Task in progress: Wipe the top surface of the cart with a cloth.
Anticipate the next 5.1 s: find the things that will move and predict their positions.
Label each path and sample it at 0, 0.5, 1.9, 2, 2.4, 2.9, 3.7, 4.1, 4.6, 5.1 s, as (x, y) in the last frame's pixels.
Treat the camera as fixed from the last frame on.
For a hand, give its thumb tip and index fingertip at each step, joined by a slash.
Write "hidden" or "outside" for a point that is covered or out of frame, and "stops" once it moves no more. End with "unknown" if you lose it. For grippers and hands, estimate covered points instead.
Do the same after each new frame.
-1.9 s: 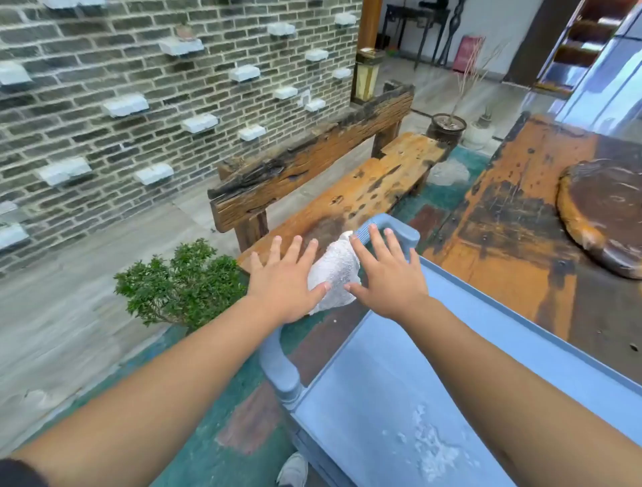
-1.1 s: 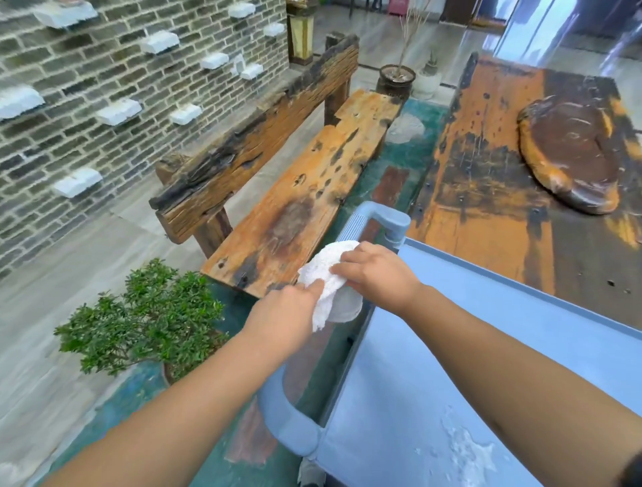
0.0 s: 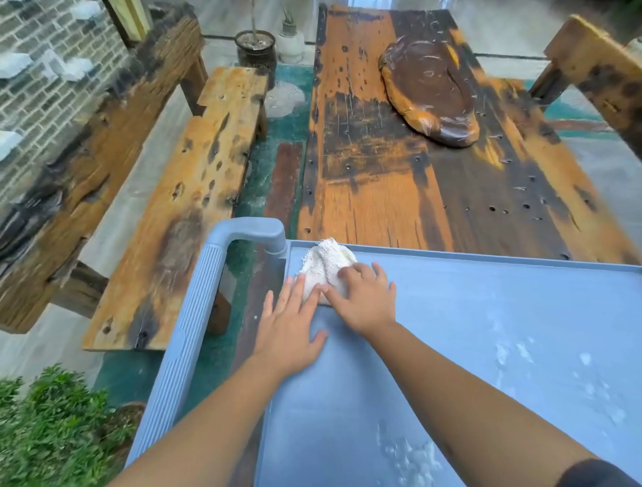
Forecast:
white cloth: (329, 271) (330, 276) outside outside outside (395, 378) (386, 283) (392, 350) (404, 485) (405, 360)
left hand: (324, 330)/(313, 283) (324, 349)/(294, 302) (342, 386)/(332, 337) (341, 387)/(333, 338) (356, 398)/(339, 349) (357, 372)/(342, 341) (360, 366)/(333, 320) (357, 361)/(336, 322) (352, 359)/(338, 321) (365, 355)/(346, 319)
right hand: (324, 287)/(337, 272) (291, 289)/(305, 260) outside/(343, 478) outside/(379, 482) outside/(377, 457) (357, 392)/(374, 345) (359, 291)/(369, 260) (363, 362)/(366, 325) outside/(378, 445) (368, 364)/(383, 319)

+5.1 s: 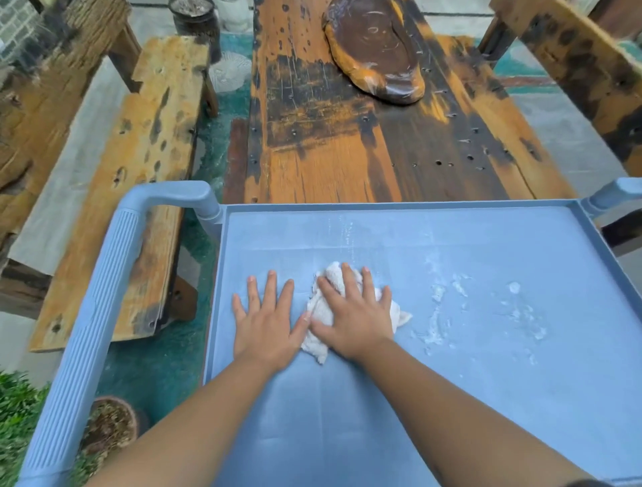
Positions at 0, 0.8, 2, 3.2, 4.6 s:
white cloth: (346, 310) (390, 238) (423, 432) (463, 355) (441, 264)
left hand: (305, 310)/(288, 280) (308, 313)/(291, 277) (345, 303)/(328, 270) (416, 328)/(392, 298) (404, 307)/(392, 276)
right hand: (309, 318)/(323, 275) (356, 240)/(377, 215) (382, 452)/(393, 392) (428, 363)/(434, 316) (423, 266)/(418, 245)

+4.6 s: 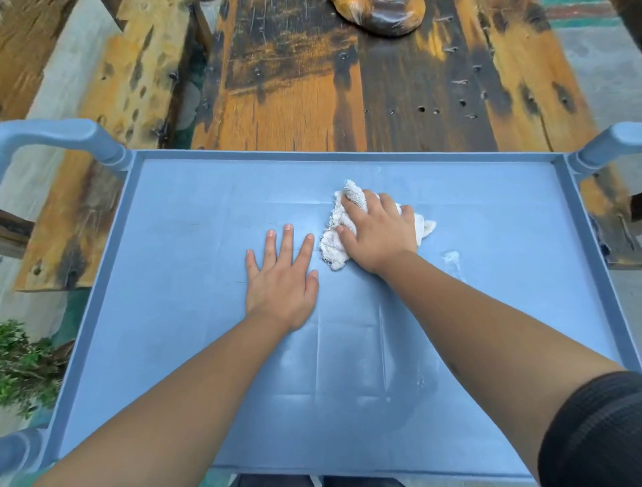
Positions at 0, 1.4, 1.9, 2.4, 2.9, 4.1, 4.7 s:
white cloth: (367, 225) (374, 189) (389, 193) (371, 267) (376, 393) (445, 352) (448, 282)
left hand: (311, 270)/(306, 235) (310, 269)/(304, 234) (312, 270)/(304, 234) (317, 271)/(308, 235) (316, 268)/(306, 237) (359, 305)/(343, 261) (393, 276)/(385, 237)
right hand: (343, 226)/(347, 203) (348, 184)/(355, 164) (368, 191)/(385, 169) (349, 272)/(348, 244) (352, 407)/(348, 353) (406, 347)/(438, 299) (411, 279)/(438, 236)

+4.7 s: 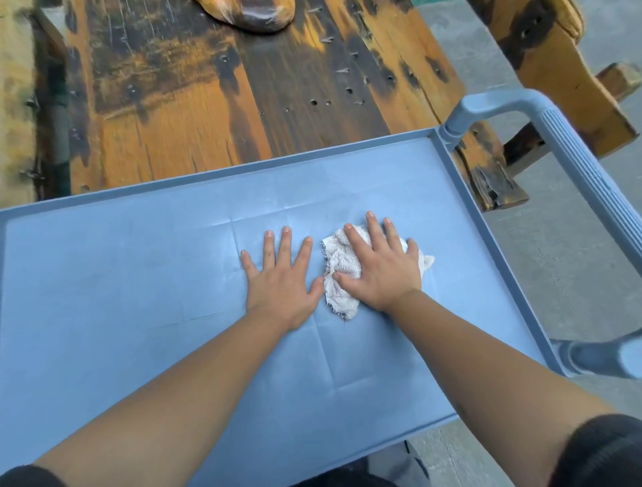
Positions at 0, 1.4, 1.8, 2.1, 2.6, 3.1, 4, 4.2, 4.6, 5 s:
white cloth: (368, 267) (369, 181) (400, 220) (428, 322) (477, 356) (475, 304) (408, 161) (407, 181) (385, 284) (335, 405)
left hand: (319, 276)/(304, 239) (331, 244)/(304, 211) (329, 239)/(303, 209) (326, 237)/(302, 211) (405, 294)/(391, 258) (413, 270)/(393, 233) (409, 274)/(391, 236) (411, 273)/(383, 230) (346, 345)/(314, 303) (312, 438)/(279, 387)
right hand: (336, 274)/(350, 227) (337, 197)/(337, 169) (370, 235)/(367, 205) (399, 352)/(388, 306) (446, 387)/(437, 341) (448, 312)/(452, 272) (391, 159)/(408, 132) (387, 185)/(392, 154) (362, 304)/(351, 260) (305, 440)/(281, 383)

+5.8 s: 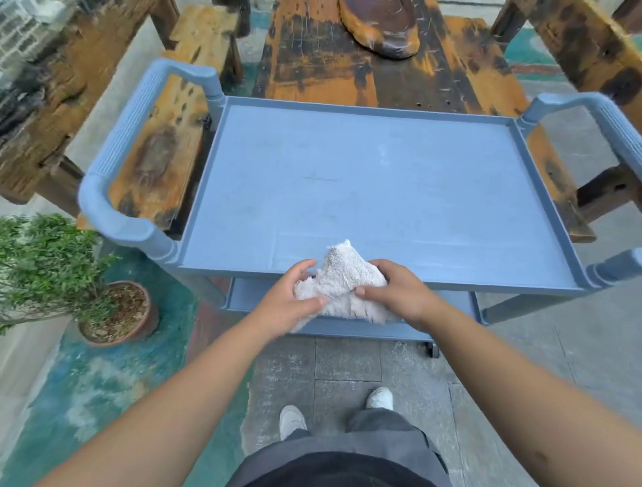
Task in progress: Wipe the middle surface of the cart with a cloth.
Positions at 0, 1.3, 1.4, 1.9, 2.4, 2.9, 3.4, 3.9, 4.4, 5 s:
white cloth: (341, 286) (278, 295) (279, 293) (278, 280) (272, 234) (277, 208) (280, 281) (289, 249) (310, 220) (305, 289)
left hand: (329, 302)/(322, 266) (270, 296)/(265, 278) (266, 293)/(260, 274) (267, 286)/(257, 267) (277, 285)/(267, 262) (278, 286)/(270, 262) (267, 280)/(258, 260) (285, 278)/(272, 257) (288, 281)/(277, 258) (285, 272)/(281, 262)
right hand: (355, 291)/(356, 275) (278, 293)/(286, 279) (279, 291)/(285, 270) (264, 285)/(262, 259) (261, 234)/(263, 217) (268, 209)/(274, 200) (272, 283)/(262, 265) (284, 249)/(278, 234) (304, 220)/(303, 206) (300, 294)/(293, 273)

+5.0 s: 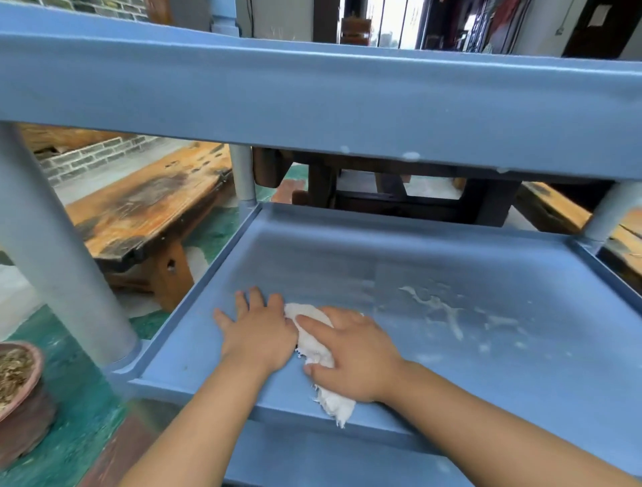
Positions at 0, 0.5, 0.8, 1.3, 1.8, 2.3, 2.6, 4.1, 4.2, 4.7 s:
white cloth: (321, 356) (352, 264) (380, 251) (366, 307) (378, 349) (408, 262) (405, 286) (449, 299) (438, 316) (606, 384)
left hand: (282, 317)/(277, 303) (321, 341)/(319, 300) (324, 340)/(320, 298) (322, 331)/(320, 298) (341, 316)/(336, 293) (394, 339)/(373, 298) (392, 328)/(375, 298) (433, 350)/(402, 300) stops
right hand: (307, 367)/(298, 316) (345, 260)/(345, 236) (373, 247)/(372, 238) (359, 307)/(350, 285) (370, 356)/(356, 324) (407, 264)/(406, 248) (403, 289)/(397, 269) (441, 301)/(437, 283) (432, 318)/(425, 299) (596, 379)/(609, 357)

